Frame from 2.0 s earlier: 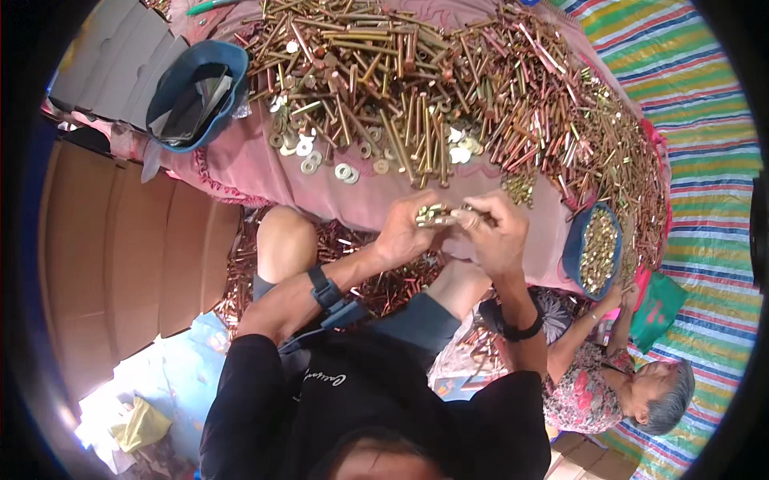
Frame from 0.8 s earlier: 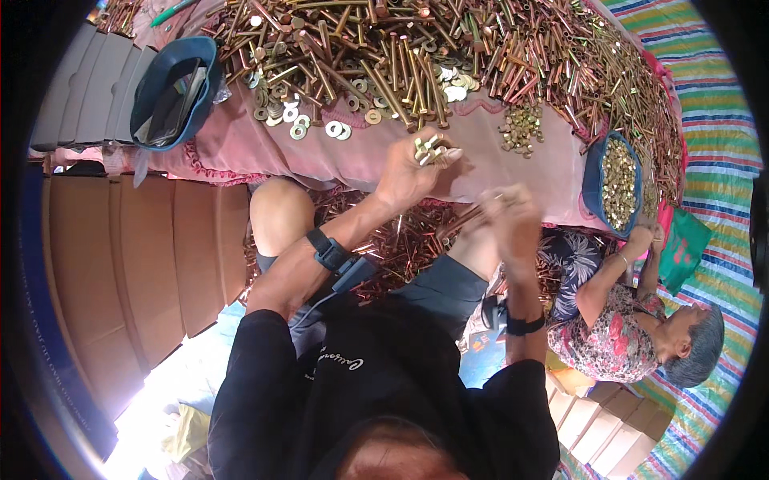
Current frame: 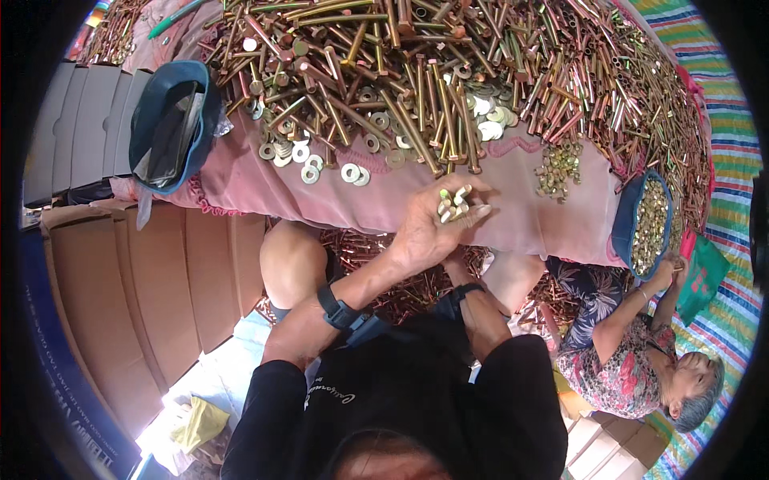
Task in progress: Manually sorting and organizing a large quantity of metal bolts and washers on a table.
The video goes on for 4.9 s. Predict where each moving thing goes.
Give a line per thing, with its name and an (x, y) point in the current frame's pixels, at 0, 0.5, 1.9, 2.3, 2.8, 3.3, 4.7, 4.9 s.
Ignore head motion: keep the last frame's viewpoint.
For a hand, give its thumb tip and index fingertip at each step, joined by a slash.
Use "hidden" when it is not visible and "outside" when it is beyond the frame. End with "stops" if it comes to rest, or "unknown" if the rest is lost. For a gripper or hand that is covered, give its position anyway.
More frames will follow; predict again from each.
bunch of brass-coloured bolts: (453, 205) (456, 195) (450, 197) (449, 198) (455, 203) (456, 198) (520, 188) (482, 194)
left hand: (484, 211)/(489, 190) (485, 202)/(489, 176) (484, 215)/(478, 183) (475, 211)/(470, 184) (483, 216)/(480, 189) (483, 215)/(480, 184) (519, 213)/(517, 178) (493, 212)/(495, 179)
right hand: (413, 250)/(421, 234) (576, 330)/(578, 313) (353, 259)/(358, 244) (358, 257)/(363, 244) (358, 257)/(361, 246) (364, 272)/(367, 262) (314, 331)/(316, 324) (339, 317)/(342, 311)

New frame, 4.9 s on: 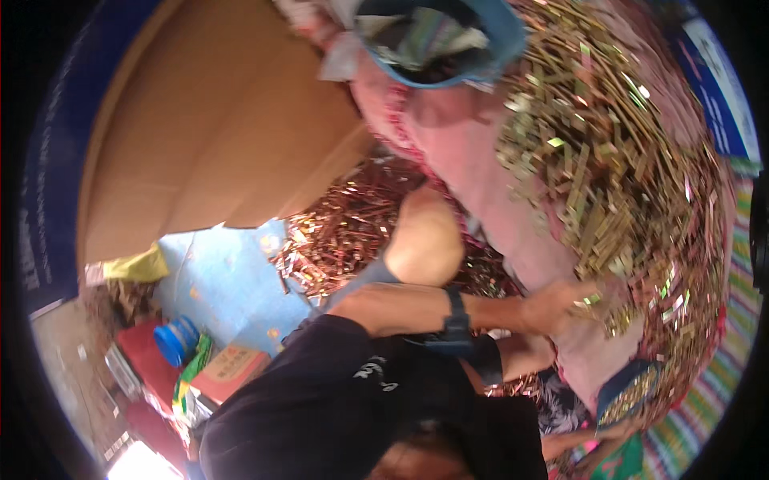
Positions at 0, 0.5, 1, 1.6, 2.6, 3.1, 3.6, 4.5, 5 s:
bunch of brass-coloured bolts: (585, 305) (576, 292) (572, 293) (568, 313) (610, 335) (581, 318) (576, 309) (583, 298) (582, 300)
copper-coloured sleeve anchor bolt: hidden hidden hidden hidden hidden hidden (655, 309) (603, 335) (630, 330)
left hand: (581, 322)/(601, 304) (589, 311)/(599, 298) (586, 313)/(591, 305) (571, 318)/(584, 317) (597, 340)/(607, 332) (577, 327)/(586, 324) (575, 320)/(586, 315) (580, 312)/(587, 307) (584, 313)/(591, 306)
right hand: (376, 289)/(379, 284) (416, 310)/(416, 307) (469, 323)/(464, 325) (608, 269)/(617, 260) (631, 334)/(633, 320) (608, 335)/(609, 329) (653, 306)/(652, 308) (591, 341)/(605, 328) (620, 328)/(658, 323)

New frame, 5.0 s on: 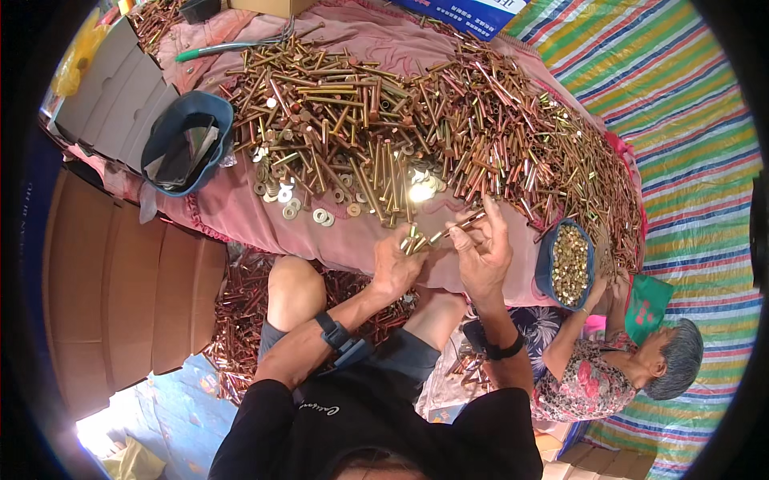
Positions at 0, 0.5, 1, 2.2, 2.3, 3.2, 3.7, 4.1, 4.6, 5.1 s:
bunch of brass-coloured bolts: (415, 241) (412, 249) (413, 248) (413, 251) (411, 250) (394, 241) (399, 238) (390, 234) (404, 233) (406, 239)
copper-coloured sleeve anchor bolt: (466, 222) (433, 243) (424, 241) (436, 241) (431, 243) (438, 261) hidden hidden hidden hidden
left hand: (426, 249)/(426, 239) (424, 253)/(426, 235) (425, 248)/(429, 231) (417, 258)/(431, 239) (417, 258)/(429, 239) (420, 241)/(420, 229) (415, 239)/(415, 216) (409, 233)/(409, 219) (420, 231)/(421, 227) (422, 241)/(420, 228)
right hand: (454, 230)/(487, 194) (442, 241)/(442, 224) (461, 229)/(465, 222) (437, 243)/(442, 233) (435, 239)/(443, 228) (454, 241)/(451, 240) (416, 206)/(418, 204) (411, 220)/(417, 224) (477, 201)/(476, 198) (464, 185)/(477, 190)

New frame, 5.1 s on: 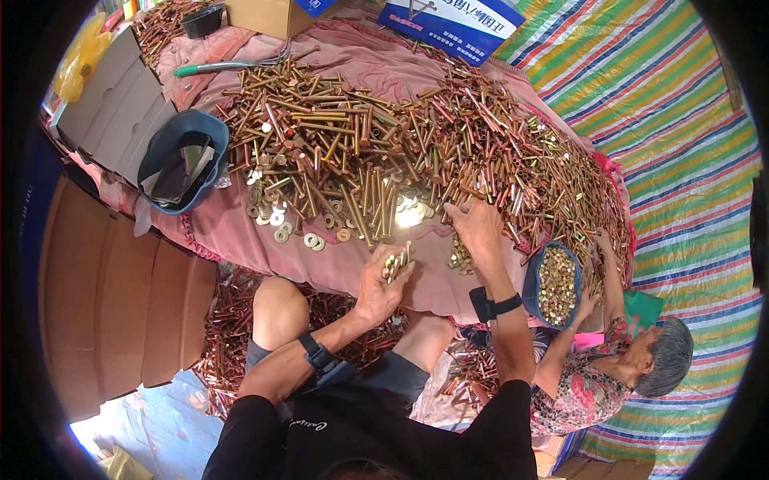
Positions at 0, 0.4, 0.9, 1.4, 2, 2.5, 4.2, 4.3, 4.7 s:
copper-coloured sleeve anchor bolt: hidden hidden hidden hidden hidden hidden (432, 278) (433, 275) (454, 239)
left hand: (411, 266)/(408, 254) (408, 258)/(408, 250) (415, 261)/(410, 243) (420, 273)/(421, 265) (416, 271)/(417, 259) stops
right hand: (452, 211)/(465, 215) (445, 243)/(445, 255) (433, 222)/(434, 219) (415, 200)/(419, 204) (422, 222)/(423, 217) (440, 227)/(437, 218) (436, 285)/(440, 268) (437, 285)/(440, 267) (449, 249)/(479, 212)

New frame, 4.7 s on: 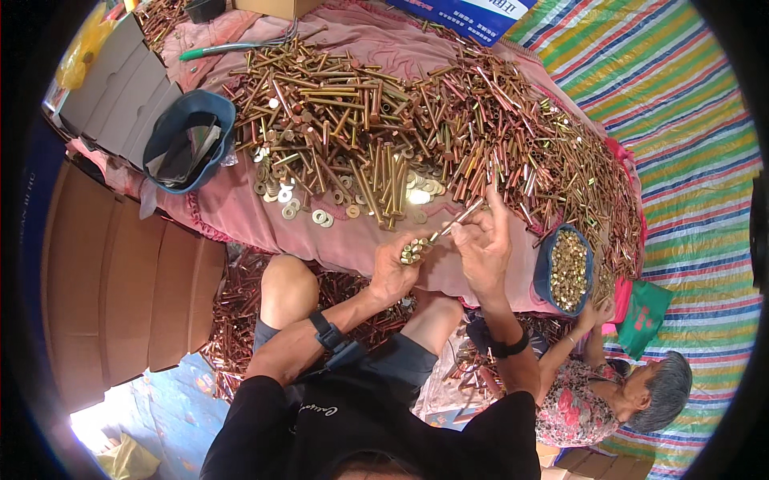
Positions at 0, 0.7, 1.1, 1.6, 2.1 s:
copper-coloured sleeve anchor bolt: (464, 216) (428, 242) (426, 241) (433, 238) (434, 241)
right hand: (458, 226)/(489, 189) (435, 246)/(432, 236) (467, 222)/(473, 217) (447, 235)/(445, 226) (445, 241)/(445, 222)

